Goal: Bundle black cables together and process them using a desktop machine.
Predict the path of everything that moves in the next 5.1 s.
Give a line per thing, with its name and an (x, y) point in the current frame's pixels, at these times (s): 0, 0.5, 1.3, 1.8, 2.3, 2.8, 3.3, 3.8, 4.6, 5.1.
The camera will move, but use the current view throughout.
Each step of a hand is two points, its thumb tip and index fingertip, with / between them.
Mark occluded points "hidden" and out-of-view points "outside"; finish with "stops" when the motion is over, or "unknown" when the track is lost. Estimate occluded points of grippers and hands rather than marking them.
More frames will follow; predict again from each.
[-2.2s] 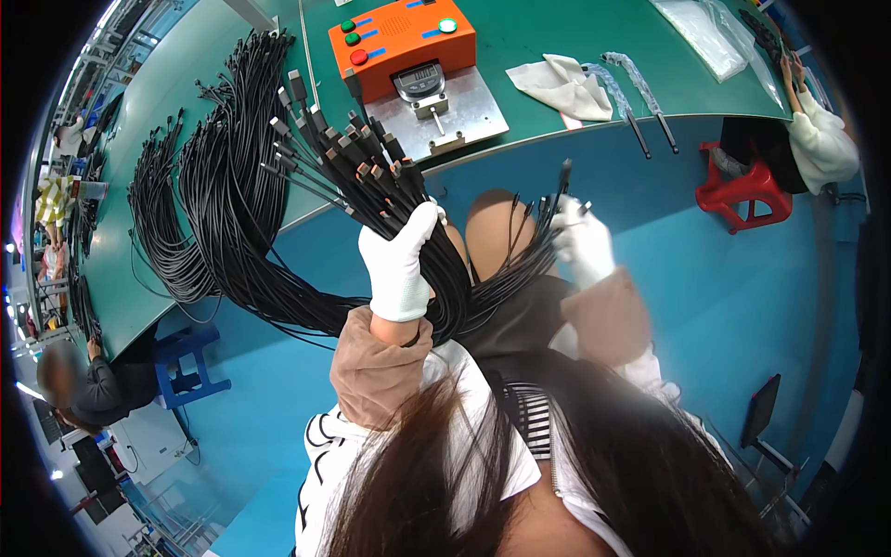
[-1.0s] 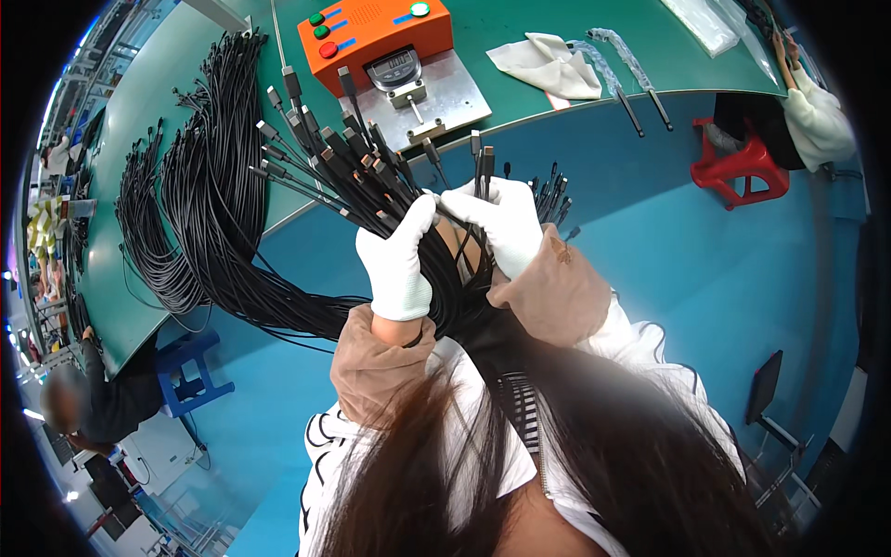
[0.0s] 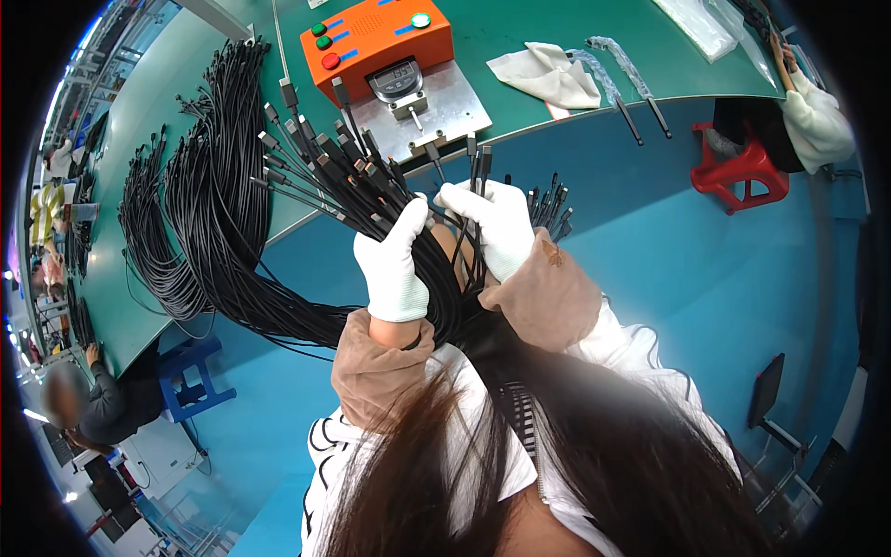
bundle of black cables: (397, 223) (397, 217) (392, 237) (388, 231) (392, 224) (392, 226) (400, 247) (377, 243) (379, 221) (383, 216)
small bunch of black cables: (475, 195) (475, 198) (451, 199) (446, 194) (448, 187) (451, 191) (471, 215) (440, 204) (444, 186) (442, 180)
left hand: (421, 206)/(411, 198) (419, 208)/(415, 201) (415, 225)/(410, 218) (417, 216)/(410, 210) (417, 214)/(410, 208) (414, 217)/(410, 208) (426, 239)/(419, 229) (397, 230)/(396, 222) (402, 205)/(398, 199) (404, 204)/(400, 197)
right hand: (451, 190)/(443, 199) (448, 193)/(443, 193) (441, 181)/(431, 196) (435, 179)/(438, 197) (435, 175)/(437, 191) (437, 180)/(438, 192) (480, 173)/(456, 175) (428, 173)/(419, 178) (430, 153)/(421, 164) (432, 155)/(423, 161)

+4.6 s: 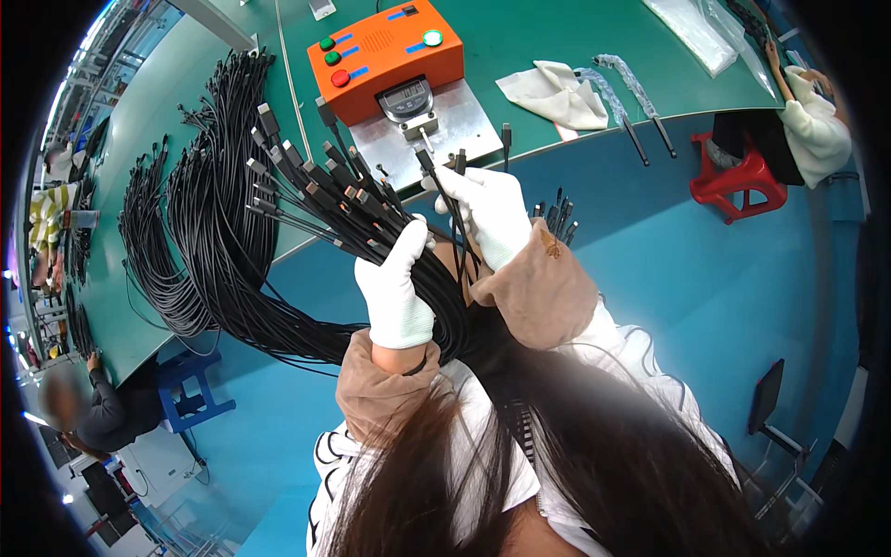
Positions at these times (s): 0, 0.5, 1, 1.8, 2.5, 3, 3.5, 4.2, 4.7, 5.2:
bundle of black cables: (390, 241) (394, 236) (394, 254) (396, 253) (397, 249) (397, 245) (407, 263) stops
small bunch of black cables: (455, 206) (453, 199) (456, 214) (460, 215) (455, 210) (463, 217) (512, 222) hidden hidden hidden
black cable: hidden hidden hidden hidden hidden hidden hidden (498, 235) (472, 237) (468, 235)
left hand: (413, 226)/(409, 218) (416, 224)/(411, 217) (418, 246)/(412, 234) (418, 243)/(413, 235) unknown
right hand: (442, 173)/(431, 182) (444, 174)/(434, 180) (464, 179)/(439, 198) (453, 185)/(427, 207) (448, 176)/(423, 197) (451, 179)/(429, 203) (485, 229)/(487, 229) (486, 198)/(471, 209) (455, 210)/(449, 231) (450, 205)/(445, 225)

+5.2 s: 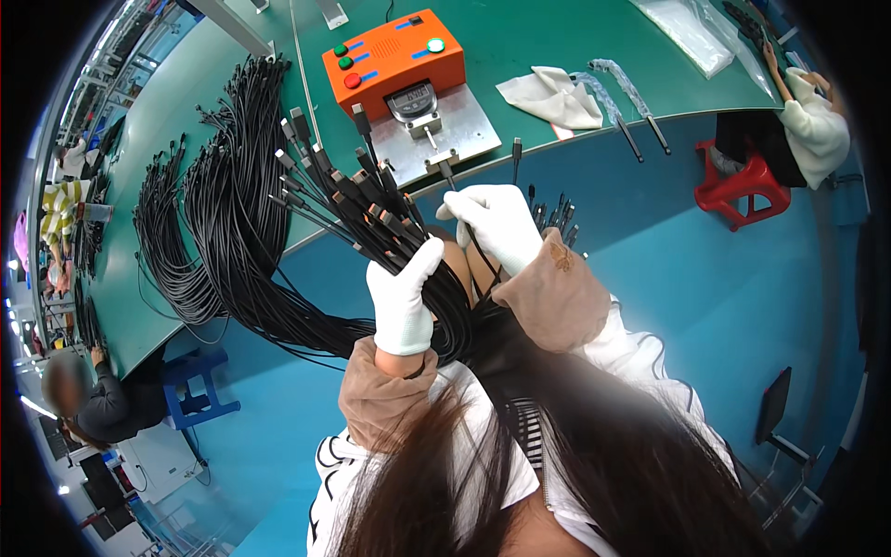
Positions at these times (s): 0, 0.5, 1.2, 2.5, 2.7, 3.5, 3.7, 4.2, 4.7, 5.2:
bundle of black cables: (409, 251) (409, 249) (409, 250) (425, 243) (411, 244) (403, 242) (409, 242) (408, 241) (412, 236) (417, 234)
left hand: (429, 249)/(426, 239) (431, 247)/(425, 237) (431, 247)/(425, 237) (452, 246)/(447, 229) (440, 242)/(434, 228) (427, 233)/(416, 227) (434, 231)/(424, 224) (435, 232)/(425, 221) (443, 231)/(431, 215) (449, 227)/(428, 218)
right hand: (450, 198)/(446, 219) (449, 198)/(446, 218) (446, 196)/(442, 214) (438, 224)/(435, 196) (454, 207)/(450, 193) (442, 199)/(439, 200) (448, 203)/(459, 223) (444, 202)/(459, 224) (444, 198)/(457, 219) (444, 194)/(452, 214)

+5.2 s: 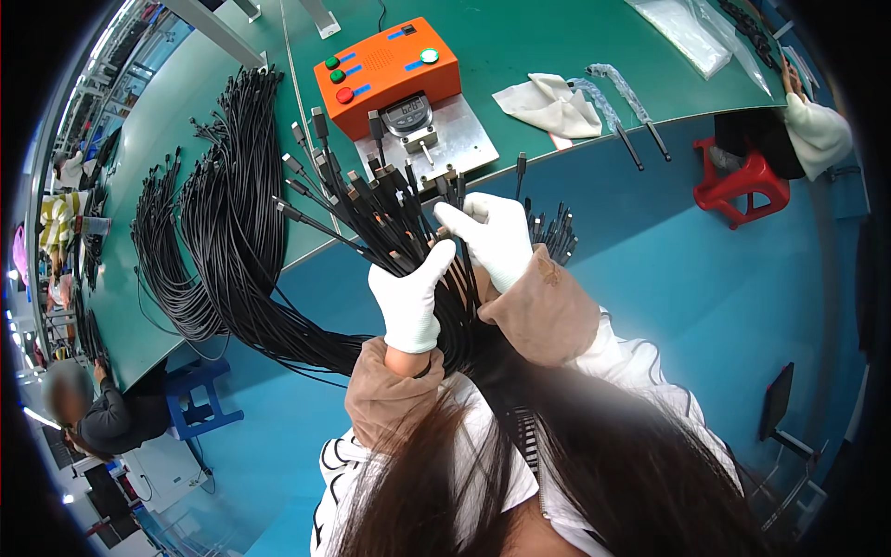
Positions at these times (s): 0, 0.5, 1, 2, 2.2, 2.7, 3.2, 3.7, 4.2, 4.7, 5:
bundle of black cables: (415, 252) (408, 254) (408, 254) (394, 267) (394, 264) (396, 258) (396, 259) (397, 267) (395, 265) (394, 266) (389, 271)
left hand: (448, 244)/(426, 235) (437, 241)/(420, 237) (437, 242)/(420, 235) (420, 253)/(407, 246) (419, 250)/(406, 245) (421, 245)/(407, 236) (421, 248)/(405, 236) (424, 257)/(408, 245) (424, 254)/(407, 244) (420, 253)/(405, 244) (414, 256)/(399, 246)
right hand: (442, 211)/(451, 231) (443, 203)/(451, 227) (442, 203)/(451, 227) (445, 193)/(423, 212) (445, 191)/(425, 209) (446, 187)/(424, 207) (446, 188)/(426, 208) (443, 185)/(417, 240) (457, 181)/(421, 233) (461, 179)/(413, 210) (466, 179)/(414, 189)

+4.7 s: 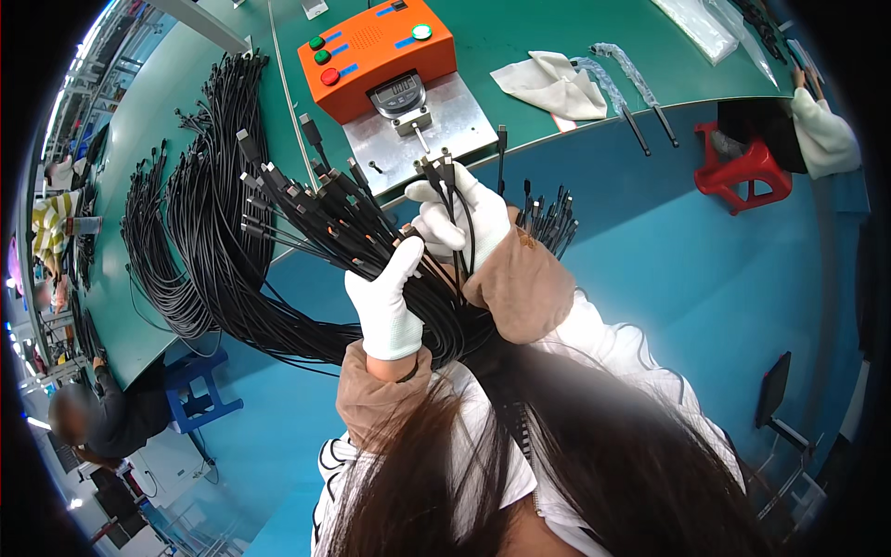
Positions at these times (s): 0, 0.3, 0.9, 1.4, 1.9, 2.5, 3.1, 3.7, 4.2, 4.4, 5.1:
bundle of black cables: (386, 258) (380, 262) (384, 261) (384, 262) (384, 260) (383, 260) (384, 258) (396, 256) (390, 248) (387, 240) (391, 227)
black cable: hidden hidden hidden hidden hidden hidden hidden hidden (452, 237) (452, 229) (454, 217)
left hand: (413, 243)/(397, 233) (407, 246)/(391, 236) (413, 246)/(391, 235) (408, 248)/(395, 234) (408, 247)/(391, 233) (408, 247)/(390, 233) (413, 247)/(398, 237) (424, 242)/(410, 230) (419, 238)/(408, 228) (414, 227)/(403, 219) (418, 214)/(408, 206)
right hand: (456, 162)/(404, 197) (462, 163)/(405, 175) (436, 184)/(420, 190) (438, 181)/(435, 184) (443, 178)/(439, 181) (438, 177)/(436, 183) (441, 174)/(436, 181) (557, 190)/(569, 162) (437, 206)/(436, 218) (434, 194)/(434, 209) (434, 185)/(437, 201)

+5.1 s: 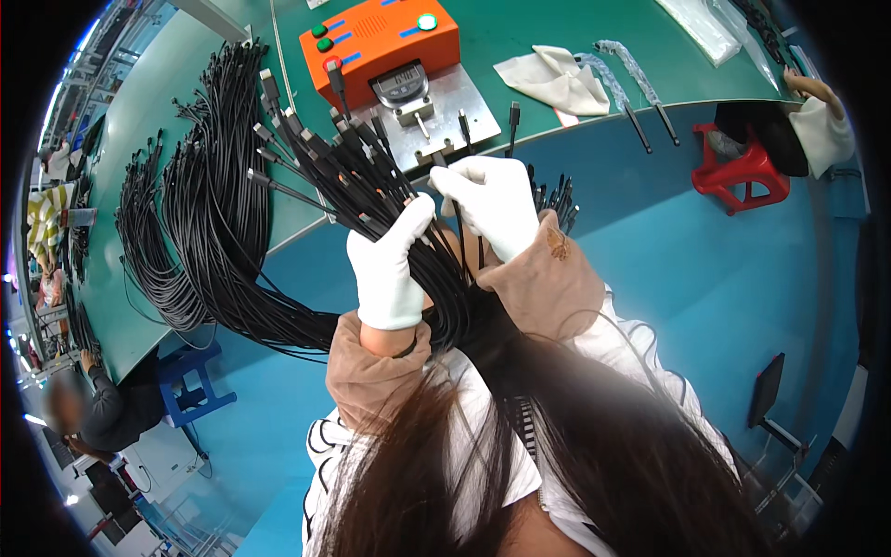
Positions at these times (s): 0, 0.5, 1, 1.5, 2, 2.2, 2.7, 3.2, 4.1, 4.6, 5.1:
bundle of black cables: (393, 217) (395, 218) (395, 217) (398, 219) (422, 241) (426, 248) (398, 250) (397, 243) (394, 239) (383, 228) (382, 208)
black cable: hidden hidden hidden hidden hidden (471, 229) (471, 220) (470, 214) (469, 203) (472, 191) (472, 173)
left hand: (421, 204)/(411, 196) (419, 207)/(410, 197) (424, 204)/(412, 197) (425, 207)/(416, 197) (462, 233)/(449, 225) (466, 244)/(454, 231) (425, 235)/(411, 225) (425, 230)/(413, 218) (421, 228)/(412, 215) (408, 207)/(400, 203) (406, 188)/(404, 189)
right hand: (436, 176)/(439, 192) (435, 177)/(439, 195) (437, 173)/(443, 195) (441, 181)/(447, 199) (496, 192)/(497, 184) (446, 190)/(448, 173) (451, 187)/(452, 187) unknown

